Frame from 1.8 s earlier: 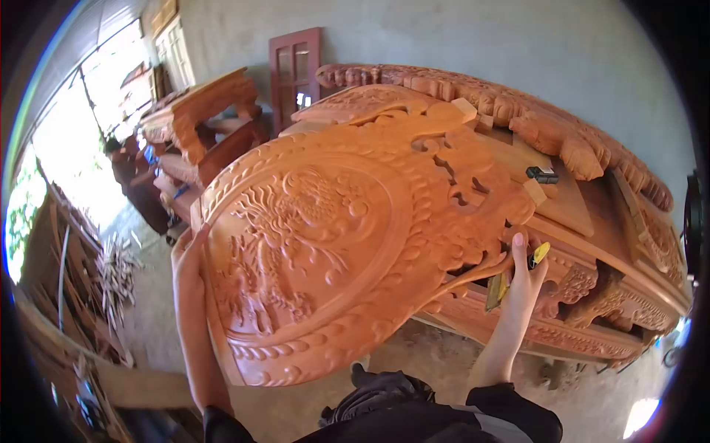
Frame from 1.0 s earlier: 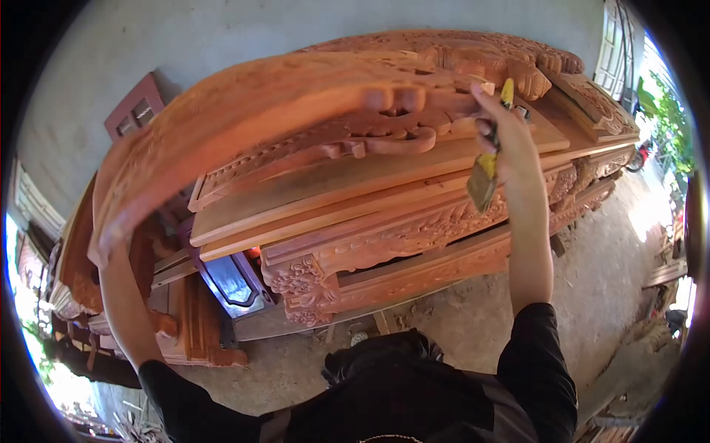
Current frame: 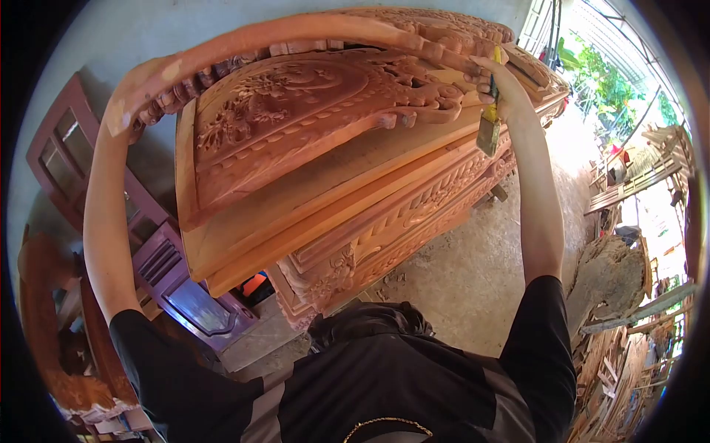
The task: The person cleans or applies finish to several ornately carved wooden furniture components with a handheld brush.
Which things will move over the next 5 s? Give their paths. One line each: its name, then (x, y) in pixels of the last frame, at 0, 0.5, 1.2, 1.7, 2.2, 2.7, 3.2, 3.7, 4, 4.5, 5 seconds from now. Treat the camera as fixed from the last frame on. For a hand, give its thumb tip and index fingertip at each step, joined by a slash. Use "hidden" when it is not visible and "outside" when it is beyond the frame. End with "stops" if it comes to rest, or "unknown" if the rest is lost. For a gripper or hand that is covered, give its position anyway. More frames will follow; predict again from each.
carved wooden panel with dragon oval: (294, 31) (307, 83) (308, 89) (302, 92) (304, 91) (321, 74) stops
yellow and blue paintbrush: (491, 105) (476, 128) (478, 119) (476, 110) (479, 107) (534, 167) (491, 257) (386, 352) (399, 341) (410, 341) (458, 329)
left hand: (175, 68)/(181, 78) (194, 79)/(180, 87) (196, 88)/(187, 109) (199, 87)/(181, 112) (187, 92)/(181, 112) (132, 137)/(133, 134) (387, 264)/(386, 259) (369, 290)/(357, 264) (389, 314)/(381, 292) (399, 324)/(379, 311) (413, 304)/(395, 294)
right hand: (472, 55)/(474, 65) (455, 83)/(461, 92) (450, 81)/(456, 88) (450, 79)/(456, 88) (453, 79)/(458, 92) (537, 132)/(535, 143) (497, 230)/(495, 237) (390, 339)/(387, 344) (406, 327)/(402, 329) (420, 329)/(416, 330) (466, 322)/(457, 324)

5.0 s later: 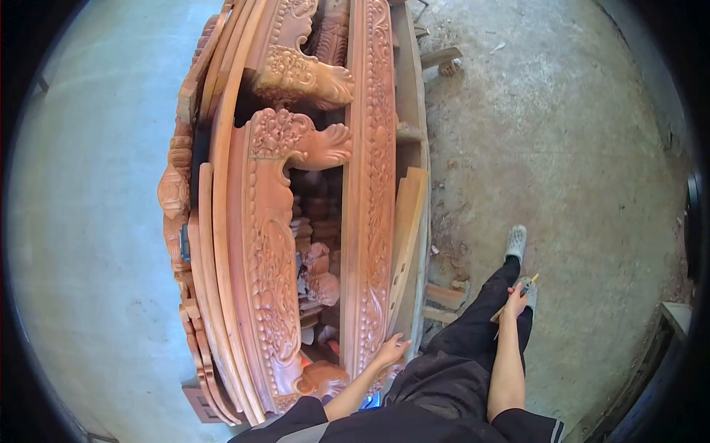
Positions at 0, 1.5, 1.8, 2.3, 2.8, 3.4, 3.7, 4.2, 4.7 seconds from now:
carved wooden panel with bird oval: hidden (197, 53) (212, 62) (219, 71) (217, 68) (221, 89) (238, 103) (332, 162) (330, 127)
yellow and blue paintbrush: (516, 297) outside outside (220, 10) (214, 9) (192, 6) (178, 20) (173, 101) (210, 113)
left hand: (411, 342)/(401, 334) (177, 108)/(187, 123) (173, 109)/(188, 113) (178, 111)/(188, 116) (176, 108)/(183, 106) (172, 113)/(172, 137) (233, 132)/(234, 179) (557, 207)/(515, 263) (448, 119)/(440, 131)
right hand: (521, 281)/(515, 288) outside (203, 37)/(207, 37) (190, 60)/(192, 60) (187, 53)/(188, 55) (185, 55)/(186, 58) (183, 52)/(185, 56) (192, 100)/(192, 99) (225, 106)/(229, 100)

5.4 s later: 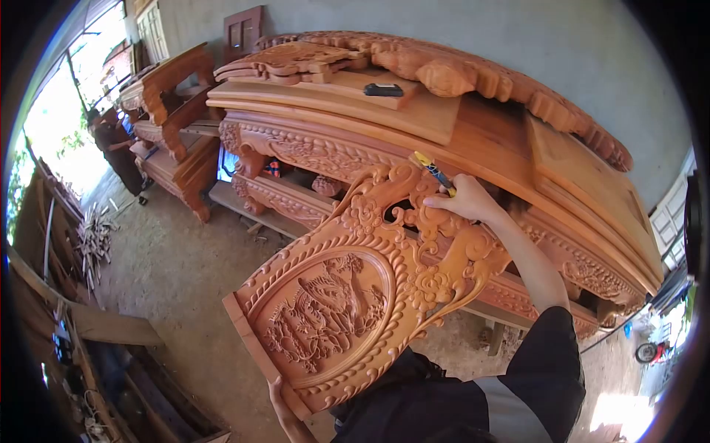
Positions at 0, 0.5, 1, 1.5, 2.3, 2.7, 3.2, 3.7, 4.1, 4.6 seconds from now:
carved wooden panel with bird oval: (355, 288) (358, 284) (359, 283) (365, 278) (373, 274) (372, 275) (373, 274) (369, 280) (359, 284) (359, 288)
yellow and blue paintbrush: (439, 177) (423, 158) (432, 168) (453, 181) (416, 165) (406, 163) (399, 165) (399, 165) (402, 164) (406, 162)
left hand: (276, 379)/(284, 363) (291, 380)/(298, 363) (284, 371)/(294, 353) (270, 360)/(286, 345) (296, 386)/(286, 371) (284, 385)/(292, 372) (286, 387)/(290, 378) (284, 393)/(292, 384) (280, 394)/(287, 383) (276, 398)/(280, 387)
right hand: (427, 203)/(452, 203) (414, 185)/(442, 180) (424, 187)/(448, 192) (443, 197)/(466, 202) (422, 176)/(439, 185) (420, 173)/(430, 181) (416, 176)/(426, 178) (418, 170)/(423, 174) (411, 172)/(418, 173) (407, 169)/(415, 167)

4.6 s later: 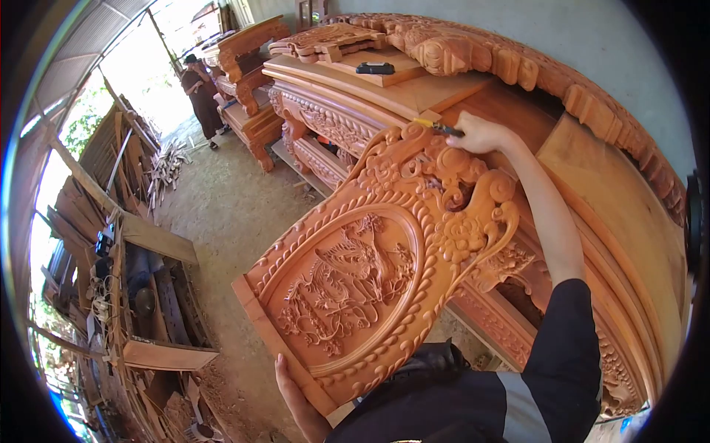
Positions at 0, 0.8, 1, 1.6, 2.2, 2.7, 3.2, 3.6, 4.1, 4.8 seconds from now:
carved wooden panel with bird oval: (375, 264) (376, 256) (376, 255) (378, 259) (374, 259) (382, 256) (381, 255) (387, 254) (392, 255) (389, 260)
yellow and blue paintbrush: (446, 130) (558, 261) (515, 304) (453, 330) (443, 326) (440, 328) (437, 326) (440, 330) (442, 330) (387, 286)
left hand: (280, 357)/(289, 347) (286, 348)/(305, 335) (288, 341)/(312, 331) (301, 348)/(315, 342) (270, 325)/(302, 326) (256, 298)/(292, 306) (257, 280)/(293, 296) (261, 263)/(287, 276) (308, 248)/(317, 253) (307, 245)/(320, 249)
right hand: (446, 137)/(456, 136) (563, 239)/(543, 242) (520, 283)/(509, 287) (428, 316)/(434, 315) (429, 318)/(429, 309) (431, 317)/(424, 334) (431, 314)/(423, 326) (432, 319)/(424, 329) (430, 316)/(429, 330) (389, 263)/(389, 264)

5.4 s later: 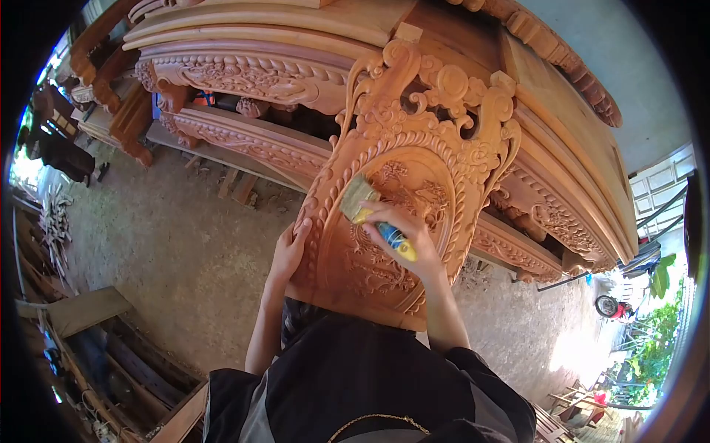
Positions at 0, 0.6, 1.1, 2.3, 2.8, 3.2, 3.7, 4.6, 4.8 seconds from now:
carved wooden panel with bird oval: (405, 194) (402, 192) (387, 196) (389, 187) (397, 188) (405, 181) (404, 184) (424, 184) (412, 191)
yellow and blue paintbrush: (379, 221) (399, 193) (391, 184) (340, 238) (460, 122) (426, 67) (408, 69) (418, 68) (392, 52)
left hand: (305, 222)/(309, 223) (297, 219)/(305, 220) (291, 218)/(307, 226) (321, 235)/(314, 217) (376, 111)/(366, 85) (392, 60)/(380, 43) (392, 60)/(378, 54) (428, 66)/(427, 56) (410, 55)/(402, 44)
right hand: (373, 224)/(376, 215) (379, 205)/(380, 196) (364, 192)/(368, 183) (320, 250)/(325, 232) (450, 108)/(454, 108) (414, 48)/(429, 61) (392, 53)/(406, 62) (446, 129)/(500, 95) (491, 146)/(515, 154)

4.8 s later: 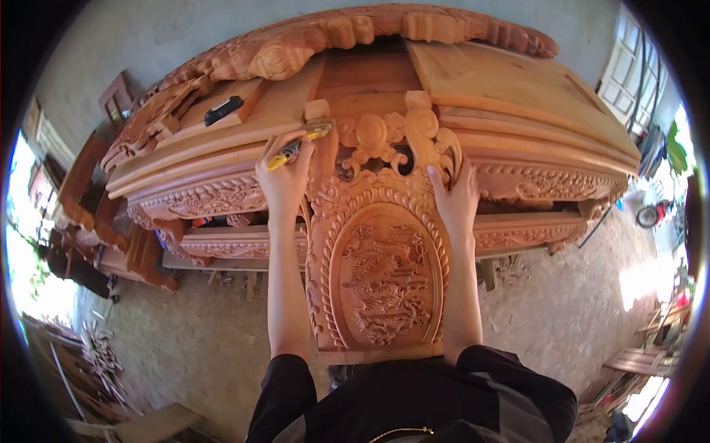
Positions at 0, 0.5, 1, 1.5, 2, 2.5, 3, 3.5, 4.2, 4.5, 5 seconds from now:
yellow and blue paintbrush: (297, 146) (315, 156) (307, 141) (357, 124) (440, 132) (448, 137) (428, 135) (430, 143) (427, 137) (425, 145) (441, 144)
left hand: (311, 141)/(301, 134) (332, 152)/(329, 145) (319, 130)/(315, 128) (365, 117)/(358, 120) (446, 129)/(444, 122) (442, 127)/(440, 125) (439, 132)/(435, 129) (441, 141)/(439, 137) (434, 136)/(429, 129) (428, 142)/(421, 132) (439, 153)/(438, 136)
right hand: (431, 167)/(460, 159) (435, 174)/(447, 190) (437, 174)/(446, 186) (437, 175)/(444, 186) (439, 174)/(447, 188) (438, 175)/(447, 190) (437, 175)/(446, 186) (437, 176)/(446, 189) (439, 173)/(447, 180) (433, 172)/(444, 178) (435, 172)/(447, 174)

